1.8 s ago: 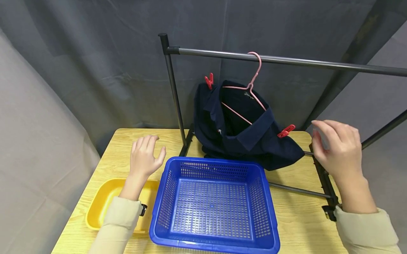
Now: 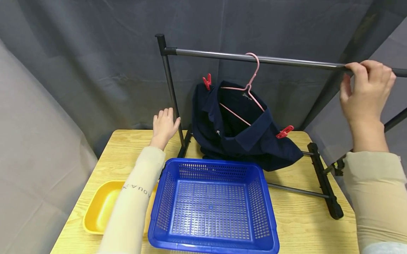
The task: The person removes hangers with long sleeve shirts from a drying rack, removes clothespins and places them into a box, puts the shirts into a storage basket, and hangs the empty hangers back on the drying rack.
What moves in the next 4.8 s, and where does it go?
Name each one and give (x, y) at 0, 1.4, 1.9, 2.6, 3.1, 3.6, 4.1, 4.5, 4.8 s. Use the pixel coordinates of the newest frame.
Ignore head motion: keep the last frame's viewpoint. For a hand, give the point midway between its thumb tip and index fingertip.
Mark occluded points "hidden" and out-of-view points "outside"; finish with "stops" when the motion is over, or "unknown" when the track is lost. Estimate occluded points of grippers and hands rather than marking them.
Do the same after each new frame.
black metal drying rack: (283, 61) (283, 62) (277, 61) (272, 60) (270, 59) (265, 58) (260, 58) (259, 57) (255, 57)
navy collared shirt: (242, 136) (243, 137) (240, 136) (238, 135) (236, 135) (234, 134) (231, 134) stops
pink clothes hanger: (248, 86) (248, 87) (243, 86) (239, 85) (236, 85) (232, 83) (228, 83) (226, 83) (224, 83)
red clothespin: (207, 83) (208, 82) (203, 84) (200, 85) (197, 85) (194, 84) (191, 85) stops
red clothespin: (285, 132) (286, 131) (282, 129) (278, 126) (277, 125) (274, 123) (270, 122) (268, 121) (266, 120)
left hand: (183, 114) (182, 113) (176, 114) (173, 114) (170, 114) (167, 114) (163, 115) (161, 115) (159, 114)
right hand: (354, 70) (351, 65) (338, 63) (330, 61) (326, 60) (318, 59) (312, 59) (309, 59) (305, 59)

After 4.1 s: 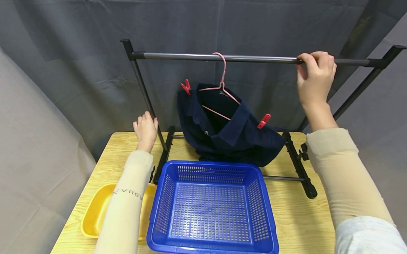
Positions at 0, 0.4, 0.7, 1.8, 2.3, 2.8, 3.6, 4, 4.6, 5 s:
black metal drying rack: (253, 59) (252, 59) (248, 59) (238, 58) (238, 58) (235, 58) stops
pink clothes hanger: (222, 85) (220, 85) (218, 84) (213, 84) stops
red clothespin: (264, 121) (262, 121) (260, 120) (255, 117) stops
left hand: (160, 117) (158, 117) (156, 117) (150, 117) (150, 117) (148, 118) stops
right hand: (302, 59) (299, 59) (295, 60) (285, 59) (283, 59) (281, 59) (279, 59) (278, 60) (278, 62) (280, 69)

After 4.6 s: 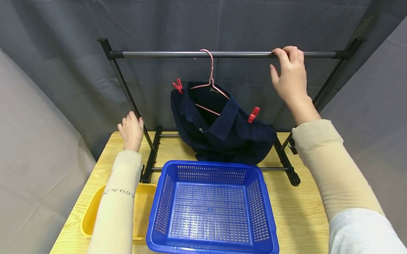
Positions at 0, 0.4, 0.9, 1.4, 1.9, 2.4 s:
right hand: (277, 59) (278, 65) (277, 83) (269, 106) (264, 118) (261, 124)

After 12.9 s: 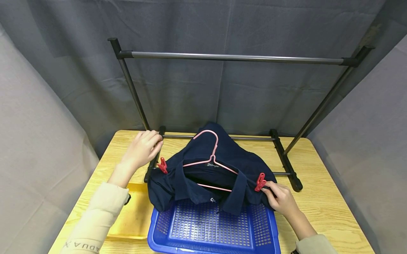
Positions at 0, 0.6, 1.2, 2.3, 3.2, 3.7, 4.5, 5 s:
red clothespin: (163, 167) (164, 168) (164, 167) (161, 164) (158, 156) (147, 157) (126, 170) (120, 179)
left hand: (169, 141) (172, 159) (173, 162) (168, 158) (162, 151) (152, 153) (136, 171) (132, 180)

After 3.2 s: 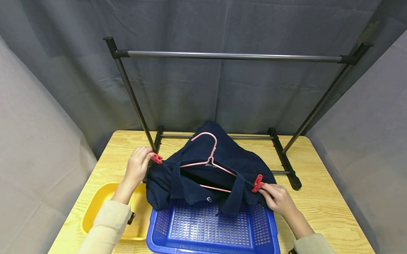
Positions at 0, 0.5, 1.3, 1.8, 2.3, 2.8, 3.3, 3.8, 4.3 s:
red clothespin: (156, 158) (145, 159) (124, 172) (118, 181) (114, 191) (118, 193) (122, 195) (125, 197) (128, 197)
left hand: (160, 152) (149, 154) (134, 172) (130, 182) (128, 190) (130, 192) (132, 193) (137, 196) (140, 195)

